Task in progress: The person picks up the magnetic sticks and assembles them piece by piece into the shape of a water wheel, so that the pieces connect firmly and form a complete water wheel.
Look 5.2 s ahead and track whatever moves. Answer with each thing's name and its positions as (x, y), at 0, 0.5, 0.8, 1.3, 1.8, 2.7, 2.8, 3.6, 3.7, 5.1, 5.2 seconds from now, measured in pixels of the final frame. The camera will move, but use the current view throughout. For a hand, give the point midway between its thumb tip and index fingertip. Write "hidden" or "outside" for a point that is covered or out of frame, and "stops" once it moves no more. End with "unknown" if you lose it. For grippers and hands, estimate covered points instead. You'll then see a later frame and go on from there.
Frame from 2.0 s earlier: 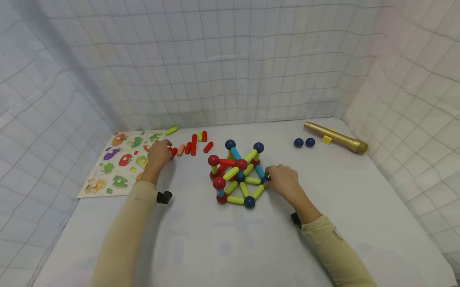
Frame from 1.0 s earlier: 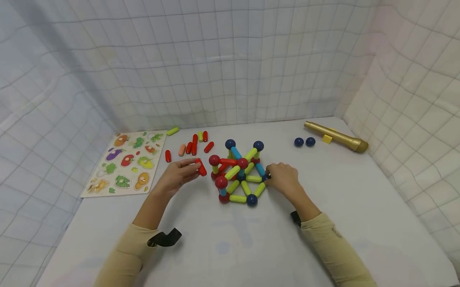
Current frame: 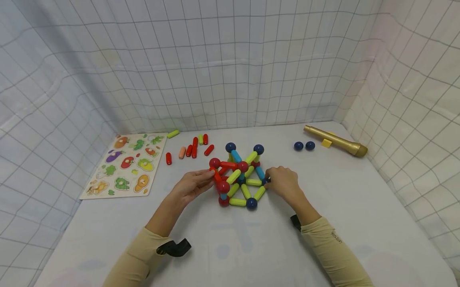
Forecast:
red magnetic stick: (218, 178) (218, 175) (218, 175) (220, 184) (220, 186) (220, 185) (220, 186) (224, 192) (224, 192) (241, 193) (242, 193)
red magnetic stick: (169, 159) (169, 159) (169, 159) (169, 159) (180, 159) (200, 159) (203, 160) (212, 173) (212, 172) (218, 181) (218, 180)
left hand: (206, 171) (208, 169) (208, 170) (213, 184) unknown
right hand: (258, 183) (256, 183) (256, 183) (254, 178) (251, 175) (250, 174) (250, 173) (249, 174) (249, 176) (257, 185) (257, 186)

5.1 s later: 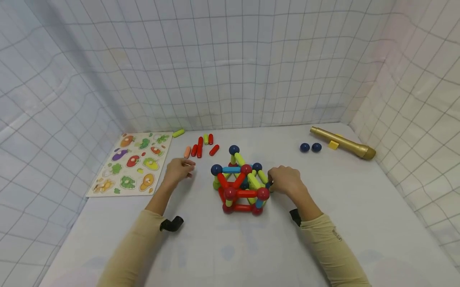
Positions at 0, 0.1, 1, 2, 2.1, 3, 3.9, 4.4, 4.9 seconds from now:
magnetic stick-and-ball wheel structure: (242, 183) (242, 183) (241, 183) (242, 183) (241, 183) (242, 189) (239, 197) (231, 192) (230, 191)
red magnetic stick: (247, 194) (247, 194) (246, 193) (246, 194) (246, 194) (256, 195) (259, 196) (255, 184) (255, 184)
red magnetic stick: (224, 182) (223, 181) (222, 181) (222, 181) (222, 181) (228, 193) (231, 204) (232, 198) (232, 199)
peach magnetic stick: (188, 152) (188, 152) (191, 149) (226, 161) (225, 161) (219, 172) (211, 185) (207, 188) (207, 187)
left hand: (189, 165) (180, 156) (184, 149) (218, 162) (220, 160) (215, 159) (204, 178) (193, 175) (198, 174)
right hand: (263, 186) (262, 187) (261, 187) (262, 187) (261, 187) (259, 179) (255, 178) (252, 175) (250, 172)

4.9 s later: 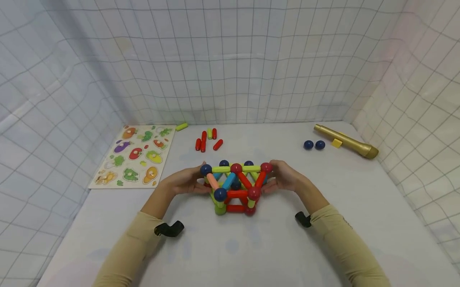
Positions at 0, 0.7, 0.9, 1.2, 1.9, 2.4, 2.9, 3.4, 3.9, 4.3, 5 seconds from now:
magnetic stick-and-ball wheel structure: (236, 187) (239, 169) (240, 169) (239, 172) stops
red magnetic stick: (260, 180) (264, 183) (264, 186) (261, 192) hidden hidden hidden hidden hidden hidden hidden
peach magnetic stick: (213, 182) (217, 187) (218, 189) (219, 194) stops
red magnetic stick: (198, 144) (198, 144) (198, 144) (198, 144) (198, 144) (198, 144) (198, 143) (192, 151) (245, 173) (249, 179) (248, 182)
left hand: (203, 168) (206, 156) (206, 157) (207, 158) (209, 157) (185, 149) (191, 141) (187, 148) (238, 174) (245, 179) (200, 145)
right hand: (255, 168) (258, 157) (258, 158) (259, 164) (257, 162) stops

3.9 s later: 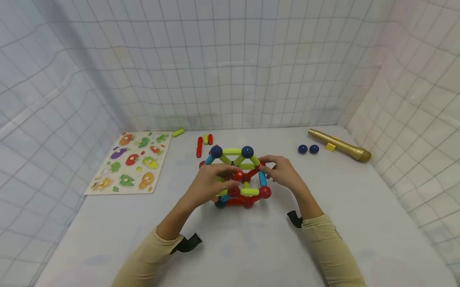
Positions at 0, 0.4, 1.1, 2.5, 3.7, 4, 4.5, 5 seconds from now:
red magnetic stick: (238, 177) (243, 182) (242, 186) stops
red magnetic stick: (199, 152) (199, 152) (199, 152) hidden (226, 186) stops
red magnetic stick: (200, 141) (200, 141) (200, 141) (197, 151) stops
left hand: (231, 178) (238, 182) (195, 150) (183, 159) (218, 186) (198, 162) stops
right hand: (251, 165) (252, 164) (253, 163) (253, 164) (253, 164) (254, 164) (262, 159) (306, 148)

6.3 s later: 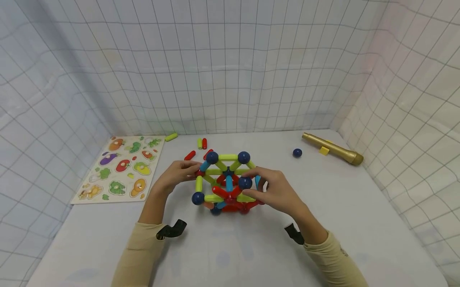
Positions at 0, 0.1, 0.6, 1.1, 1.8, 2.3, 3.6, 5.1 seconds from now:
red magnetic stick: (190, 155) (190, 155) (190, 155) (190, 155) (190, 155) (190, 155) (190, 155) (182, 166)
dark blue magnetic ball: (297, 153) (297, 153) (297, 153) (297, 153) (286, 151) (228, 161) (208, 185) (211, 185)
left hand: (194, 166) (194, 166) (194, 166) (193, 167) (194, 167) (194, 167) (194, 167) (176, 170)
right hand: (236, 186) (235, 185) (237, 182) (281, 148) (277, 148) (222, 163) (212, 171) (247, 170)

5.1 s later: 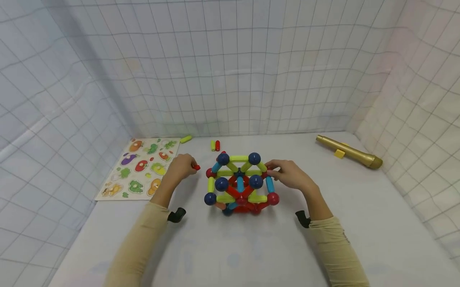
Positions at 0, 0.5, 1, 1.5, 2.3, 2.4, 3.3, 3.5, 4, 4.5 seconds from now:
red magnetic stick: (195, 167) (208, 186) (215, 189) (214, 190) (214, 195) (214, 195) (214, 195) hidden hidden hidden
red magnetic stick: (223, 153) (223, 153) (223, 153) (223, 153) hidden hidden (236, 180) (240, 183) (246, 183) (245, 185)
left hand: (190, 170) (202, 189) (210, 191) (211, 192) (217, 153) (216, 154) (230, 183) (236, 186) (243, 185) (240, 187)

